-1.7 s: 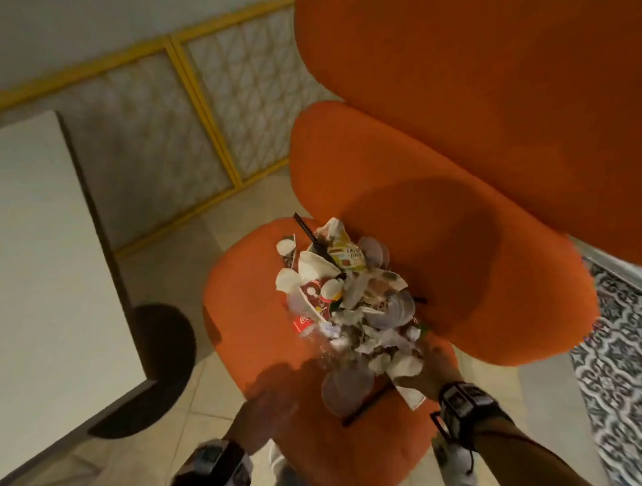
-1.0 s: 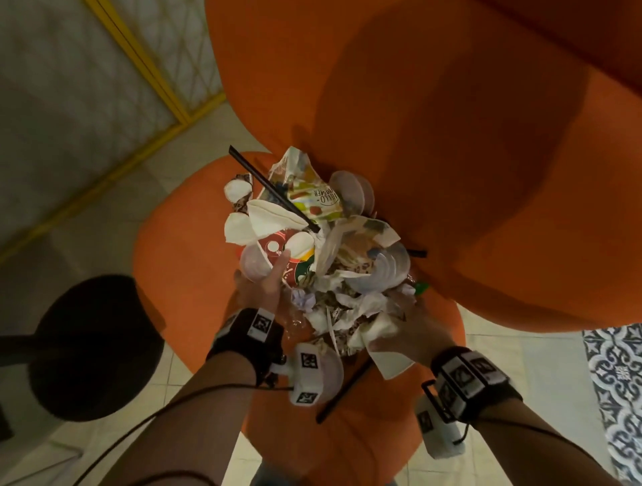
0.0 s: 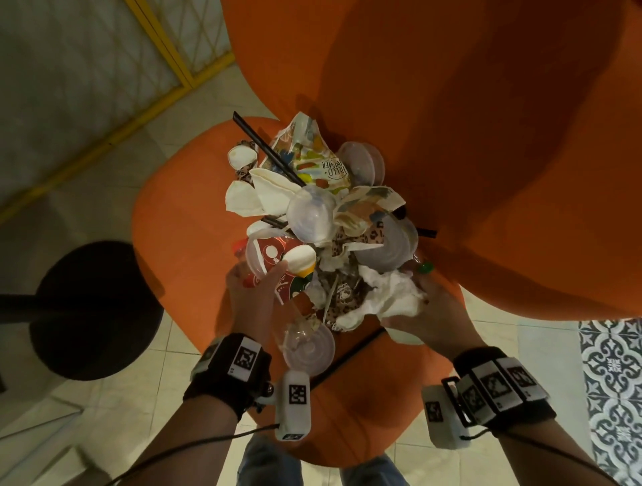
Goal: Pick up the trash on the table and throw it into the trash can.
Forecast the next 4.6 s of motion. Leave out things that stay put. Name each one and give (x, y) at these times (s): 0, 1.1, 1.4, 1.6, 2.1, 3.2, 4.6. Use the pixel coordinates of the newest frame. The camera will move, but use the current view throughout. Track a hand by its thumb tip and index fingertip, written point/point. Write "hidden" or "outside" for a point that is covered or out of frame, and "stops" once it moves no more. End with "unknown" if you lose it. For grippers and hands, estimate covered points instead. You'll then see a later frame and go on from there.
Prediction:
red crushed cup with lid and plastic bottle: (280, 263) (214, 333) (102, 441) outside outside hidden hidden
crumpled white napkin and paper cup: (386, 298) (308, 349) (156, 431) outside outside outside hidden
left hand: (286, 264)/(251, 260) (223, 331)/(187, 322) (122, 424)/(102, 414) outside outside (34, 472)/(47, 464) (307, 245)/(301, 247)
right hand: (378, 324)/(398, 277) (309, 375)/(319, 320) (187, 447)/(199, 374) outside/(88, 471) outside (38, 457)/(47, 441) (340, 280)/(375, 260)

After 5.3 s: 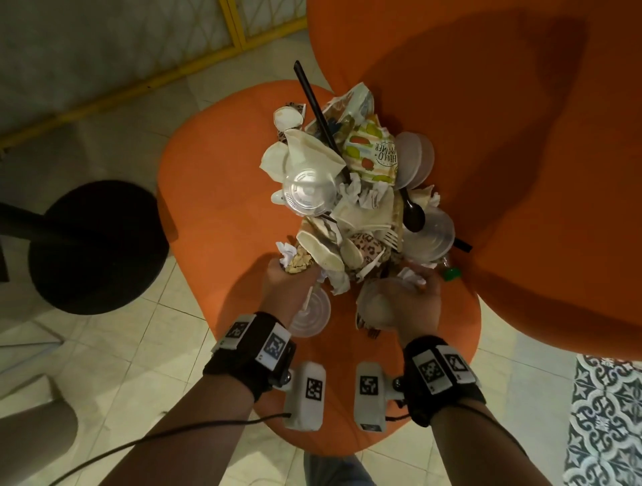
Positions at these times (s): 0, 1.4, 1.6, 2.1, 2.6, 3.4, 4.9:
crumpled brown and white paper wad: (295, 259) (339, 311) (323, 330) (319, 337) (309, 345) (273, 356) (353, 408)
clear plastic lid with printed wrapper: (386, 299) (384, 305) (370, 310) (401, 330) (384, 366) (351, 356) (406, 336)
black straw: (319, 385) (319, 385) (319, 385) (319, 385) (319, 385) (336, 352) (372, 383)
left hand: (327, 267)/(314, 264) (360, 326)/(359, 290) (339, 346)/(340, 310) (332, 349)/(337, 314) (326, 358)/(320, 339) (294, 364)/(287, 353) (336, 430)/(342, 408)
right hand: (385, 281)/(409, 266) (397, 281)/(382, 275) (379, 291)/(367, 275) (399, 308)/(406, 287) (373, 352)/(388, 322) (352, 359)/(344, 334) (386, 319)/(406, 287)

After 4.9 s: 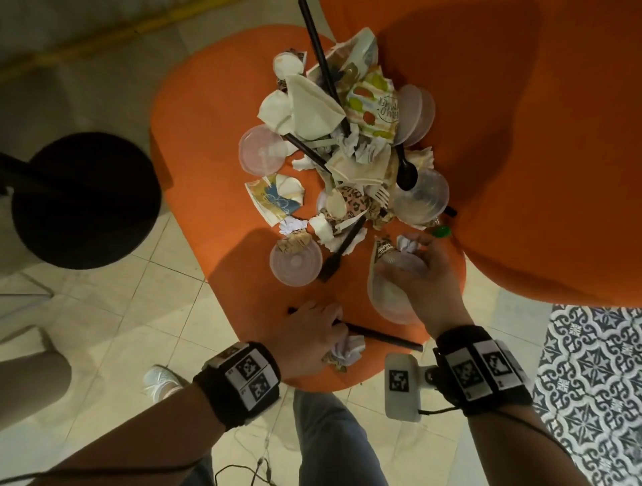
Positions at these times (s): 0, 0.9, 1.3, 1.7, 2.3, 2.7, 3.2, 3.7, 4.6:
crumpled brown and white paper wad: (343, 350) outside outside outside hidden hidden hidden hidden hidden
clear plastic lid with printed wrapper: (397, 283) outside outside hidden hidden hidden hidden hidden hidden
black straw: (361, 331) outside hidden hidden hidden hidden hidden hidden hidden
crushed blue and orange cup with lid: (276, 196) (276, 196) (276, 196) (276, 196) (276, 196) (280, 189) (284, 181) (310, 232) (325, 240)
leopard-print cup with tissue and black fork: (343, 205) hidden hidden hidden hidden (357, 205) (350, 209) (339, 245) (354, 262)
left hand: (325, 368)/(332, 349) outside outside outside (134, 279)/(135, 264) (302, 186)/(268, 191) (294, 197)/(290, 186) (315, 247)/(295, 230) (327, 261)/(325, 231)
right hand: (379, 267)/(400, 238) outside outside outside (172, 248)/(184, 228) (331, 199)/(378, 223) (342, 200)/(382, 209) (327, 213)/(370, 206) (328, 274)/(354, 243)

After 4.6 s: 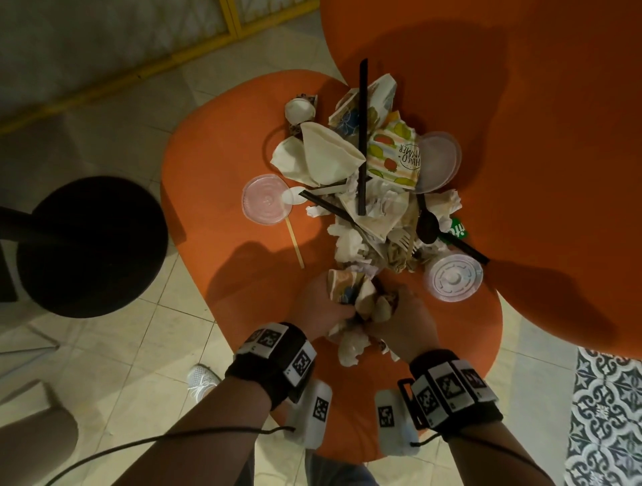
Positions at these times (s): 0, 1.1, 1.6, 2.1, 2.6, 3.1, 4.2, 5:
crushed blue and orange cup with lid: (349, 288) (270, 292) (130, 358) outside outside hidden hidden hidden
leopard-print cup with tissue and black fork: (380, 309) (351, 314) (235, 331) outside outside hidden hidden hidden
white paper with plastic forks: (376, 212) (376, 212) (376, 212) hidden hidden hidden (370, 206) (361, 213)
green-capped bottle with black spoon and wrapper: (436, 222) (436, 222) hidden hidden hidden hidden (432, 222) (417, 242)
long black straw: (362, 136) (362, 136) (362, 136) hidden hidden hidden (366, 143) (359, 154)
left hand: (354, 312)/(348, 279) (283, 301)/(272, 278) (161, 359)/(155, 334) outside outside outside (408, 203)/(354, 201) (375, 224)/(357, 202)
right hand: (355, 327)/(379, 288) (329, 331)/(344, 291) (205, 337)/(222, 304) outside outside outside (407, 204)/(452, 199) (386, 226)/(434, 204)

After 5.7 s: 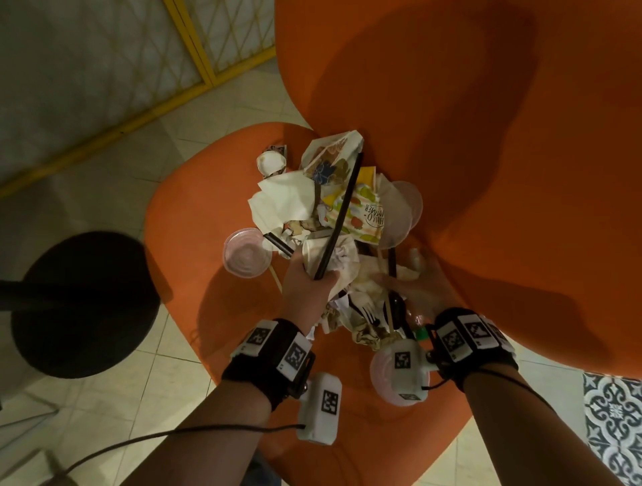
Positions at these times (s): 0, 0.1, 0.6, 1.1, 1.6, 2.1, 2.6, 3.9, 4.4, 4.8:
white paper with plastic forks: (331, 261) (331, 264) (317, 258) (313, 268) (303, 291) (255, 297) (123, 410) hidden hidden hidden
green-capped bottle with black spoon and wrapper: (397, 291) (396, 291) (390, 291) (406, 295) (400, 315) (375, 292) (270, 347) outside outside hidden
long black straw: (339, 215) (343, 219) (331, 211) (337, 231) (340, 274) (308, 277) stops
left hand: (334, 273)/(331, 253) (332, 274)/(328, 253) (318, 265)/(303, 242) (316, 282)/(309, 253) (307, 305)/(295, 278) (263, 306)/(245, 279) (124, 418)/(113, 393) outside (55, 461)/(72, 440) (291, 349)/(274, 329)
right hand: (373, 272)/(420, 242) (375, 274)/(418, 247) (367, 275)/(395, 253) (391, 277)/(417, 263) (388, 305)/(402, 289) (356, 289)/(366, 270) (187, 381)/(226, 341) outside (87, 429)/(86, 423) (341, 354)/(382, 325)

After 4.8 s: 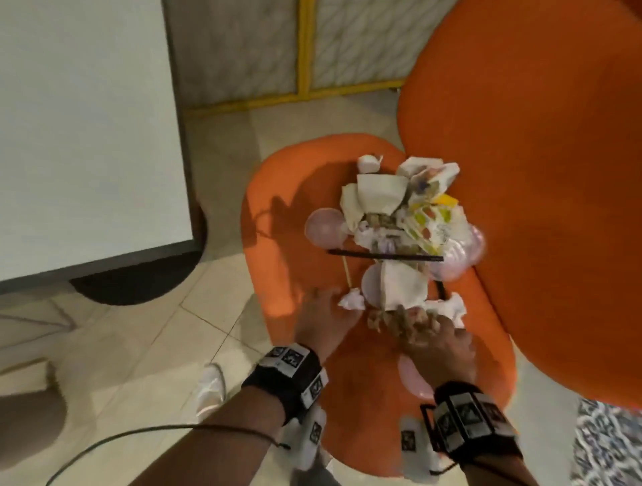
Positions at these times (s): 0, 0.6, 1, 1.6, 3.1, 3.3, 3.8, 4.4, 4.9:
flattened white cup with plastic lid: (396, 286) (411, 284) (406, 288) (398, 332) (370, 302) (364, 300) (356, 307) (341, 305) (338, 308)
clear lid with tissue and black straw: (416, 376) (425, 365) (439, 338) (425, 317) (440, 347) (451, 343) (407, 317) (410, 315) (403, 319)
crushed green and orange patterned cup: (433, 225) (433, 225) (433, 225) (433, 225) (433, 225) (459, 244) (457, 264) stops
left hand: (361, 308)/(344, 292) (418, 304)/(376, 266) (403, 297)/(387, 286) (397, 335)/(377, 324) (373, 313)/(357, 286) (367, 311)/(352, 284) (361, 318)/(344, 299) (345, 314)/(324, 305) (341, 318)/(319, 300)
right hand: (396, 330)/(430, 321) (425, 342)/(433, 332) (432, 328)/(454, 305) (418, 317)/(415, 299) (432, 323)/(435, 329) (443, 326)/(449, 330) (410, 302)/(440, 306) (411, 297)/(445, 320) (403, 307)/(433, 308)

